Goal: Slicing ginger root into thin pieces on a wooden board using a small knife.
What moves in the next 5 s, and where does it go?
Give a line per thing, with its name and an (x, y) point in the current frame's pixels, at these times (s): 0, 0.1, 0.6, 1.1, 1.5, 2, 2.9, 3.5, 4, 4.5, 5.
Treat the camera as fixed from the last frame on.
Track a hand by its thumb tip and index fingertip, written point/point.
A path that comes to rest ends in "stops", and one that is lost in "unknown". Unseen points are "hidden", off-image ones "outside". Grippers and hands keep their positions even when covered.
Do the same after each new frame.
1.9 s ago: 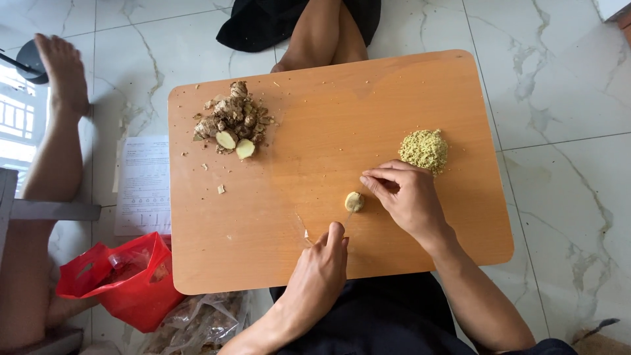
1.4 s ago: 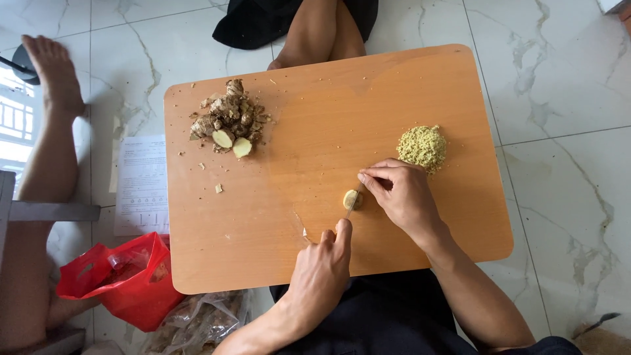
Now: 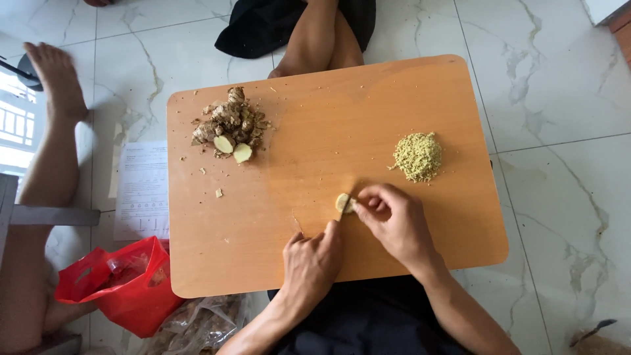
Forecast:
left hand: (328, 234)/(331, 229) (321, 228)/(320, 230) (325, 252)/(324, 227) (327, 257)/(328, 229) (325, 243)/(330, 215) (322, 257)/(324, 227) (329, 253)/(329, 227) (331, 247)/(331, 221) (328, 255)/(327, 232) (336, 233)/(340, 212) (328, 252)/(329, 233)
right hand: (357, 209)/(362, 194) (355, 212)/(355, 201) stops

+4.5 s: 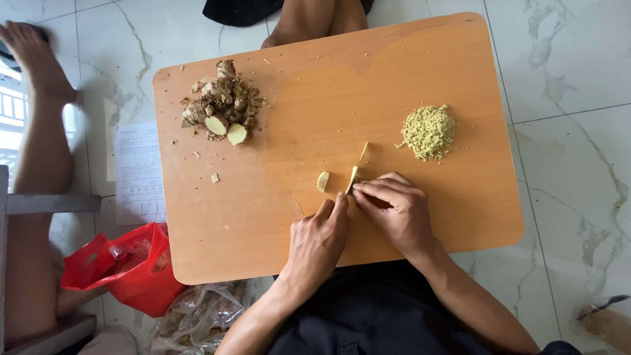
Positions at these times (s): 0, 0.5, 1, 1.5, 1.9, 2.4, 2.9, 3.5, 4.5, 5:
small knife with yellow handle: (344, 197) (334, 218) (343, 199) (339, 211) (322, 210) (319, 213) (308, 232) (307, 209) (334, 217) (343, 196)
bunch of thin ginger slices: hidden hidden hidden hidden hidden (332, 185) (334, 169) stops
left hand: (338, 217)/(343, 194) (330, 237)/(331, 217) (341, 220)/(338, 197) (336, 230)/(334, 210) (320, 220)/(320, 213) (315, 226)/(312, 207) (307, 249)/(303, 231) (307, 219)/(306, 205) (332, 241)/(333, 216) (342, 213)/(347, 192)
right hand: (355, 193)/(357, 189) (358, 195)/(357, 185) (356, 196)/(356, 185) (356, 196)/(357, 187) (357, 196)/(356, 187) (341, 214)/(324, 202) (334, 208)/(329, 169) (347, 201)/(354, 185) (355, 195)/(357, 188) (353, 191)/(355, 191)

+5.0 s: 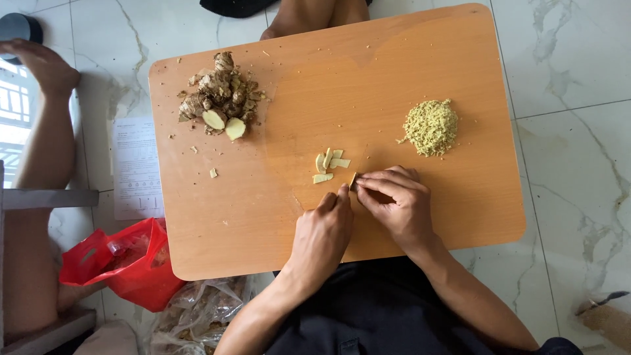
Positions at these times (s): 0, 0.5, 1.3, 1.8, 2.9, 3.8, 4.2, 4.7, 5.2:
small knife with yellow handle: (345, 189) (338, 214) (340, 206) (342, 209) (341, 205) (339, 208) (341, 208) (347, 193) (345, 198)
left hand: (343, 207)/(349, 186) (336, 240)/(336, 211) (341, 230)/(338, 204) (339, 238)/(340, 206) (342, 226)/(341, 202) (339, 229)/(339, 207) (340, 229)/(340, 207) (345, 213)/(351, 190) (343, 216)/(347, 198)

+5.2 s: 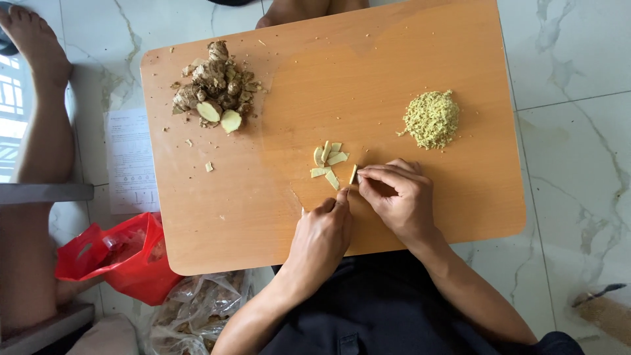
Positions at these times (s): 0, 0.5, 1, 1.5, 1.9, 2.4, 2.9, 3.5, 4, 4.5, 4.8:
small knife with yellow handle: (345, 191) (343, 197) (340, 200) (338, 202) (339, 203) (340, 204) (347, 190) (344, 190) (337, 202) (331, 210) (333, 208)
left hand: (344, 210)/(348, 192) (342, 220)/(342, 196) (339, 227)/(336, 196) (335, 226)/(334, 200) (337, 226)/(338, 202) (340, 229)/(340, 203) (346, 219)/(344, 187) (342, 219)/(339, 188) (334, 227)/(332, 199) (326, 234)/(329, 209) (328, 234)/(330, 207)
right hand: (359, 176)/(360, 175) (359, 183)/(360, 175) (358, 182)/(359, 175) (359, 181)/(361, 175) (361, 181)/(362, 175) (360, 182)/(361, 176) (359, 183)/(361, 178) (357, 184)/(361, 177) (359, 183)/(360, 175) (350, 189)/(354, 175) (353, 189)/(357, 178)

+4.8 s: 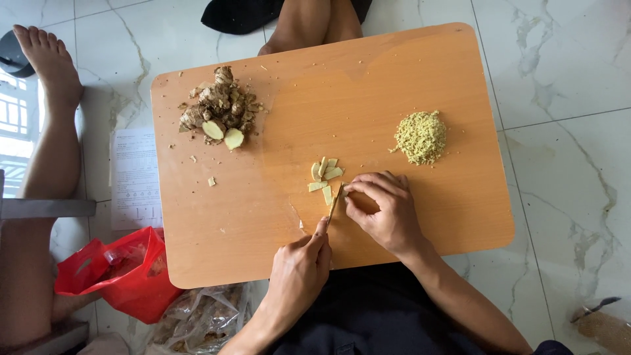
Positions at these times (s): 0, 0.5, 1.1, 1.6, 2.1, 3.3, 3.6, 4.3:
small knife with yellow handle: (327, 219) (329, 217) (329, 217) (338, 215) (338, 214) (339, 212) (341, 212) (343, 205)
left hand: (323, 243)/(325, 218) (322, 240)/(326, 216) (323, 239)/(324, 216) (334, 239)/(335, 217) (334, 235)/(335, 213) (337, 236)/(336, 210) (338, 237)/(337, 210) (343, 230)/(341, 202)
right hand: (346, 201)/(349, 191) (348, 201)/(350, 188) (353, 194)/(353, 185) (353, 196)/(355, 183) (353, 193)/(355, 182) stops

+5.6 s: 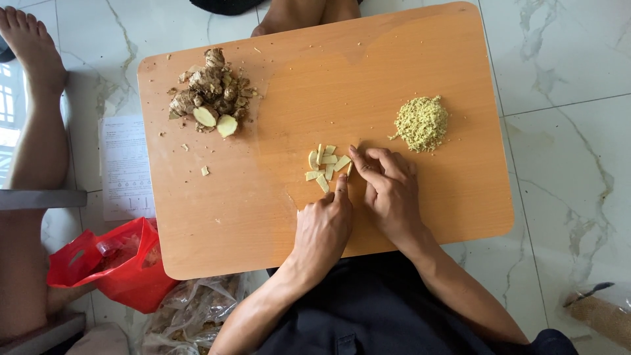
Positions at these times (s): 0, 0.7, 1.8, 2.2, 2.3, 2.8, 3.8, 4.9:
small knife with yellow handle: (344, 179) (338, 187) (320, 196) (288, 152) (285, 147) (271, 131) (284, 159) (321, 204)
half-round ginger piece: (313, 160) (313, 160) (312, 161) (286, 137) (282, 134) (266, 117) stops
bunch of thin ginger slices: (326, 167) (326, 167) (328, 168) (303, 129) (300, 127) (288, 107) stops
small ginger end slice: hidden hidden hidden hidden (319, 144) (319, 144) (318, 138) (340, 172)
left hand: (340, 202)/(341, 171) (334, 214)/(335, 181) (315, 211)/(315, 188) (280, 173)/(289, 154) (276, 165)/(286, 148) (267, 133)/(282, 126) (273, 169)/(280, 159) (313, 239)/(320, 201)
right hand: (373, 173)/(348, 148) (348, 180)/(340, 173) (352, 180)/(357, 178) (329, 136)/(321, 133) (326, 128)/(319, 123) (308, 126)/(309, 121) (344, 112)/(345, 109) (347, 182)/(344, 173)

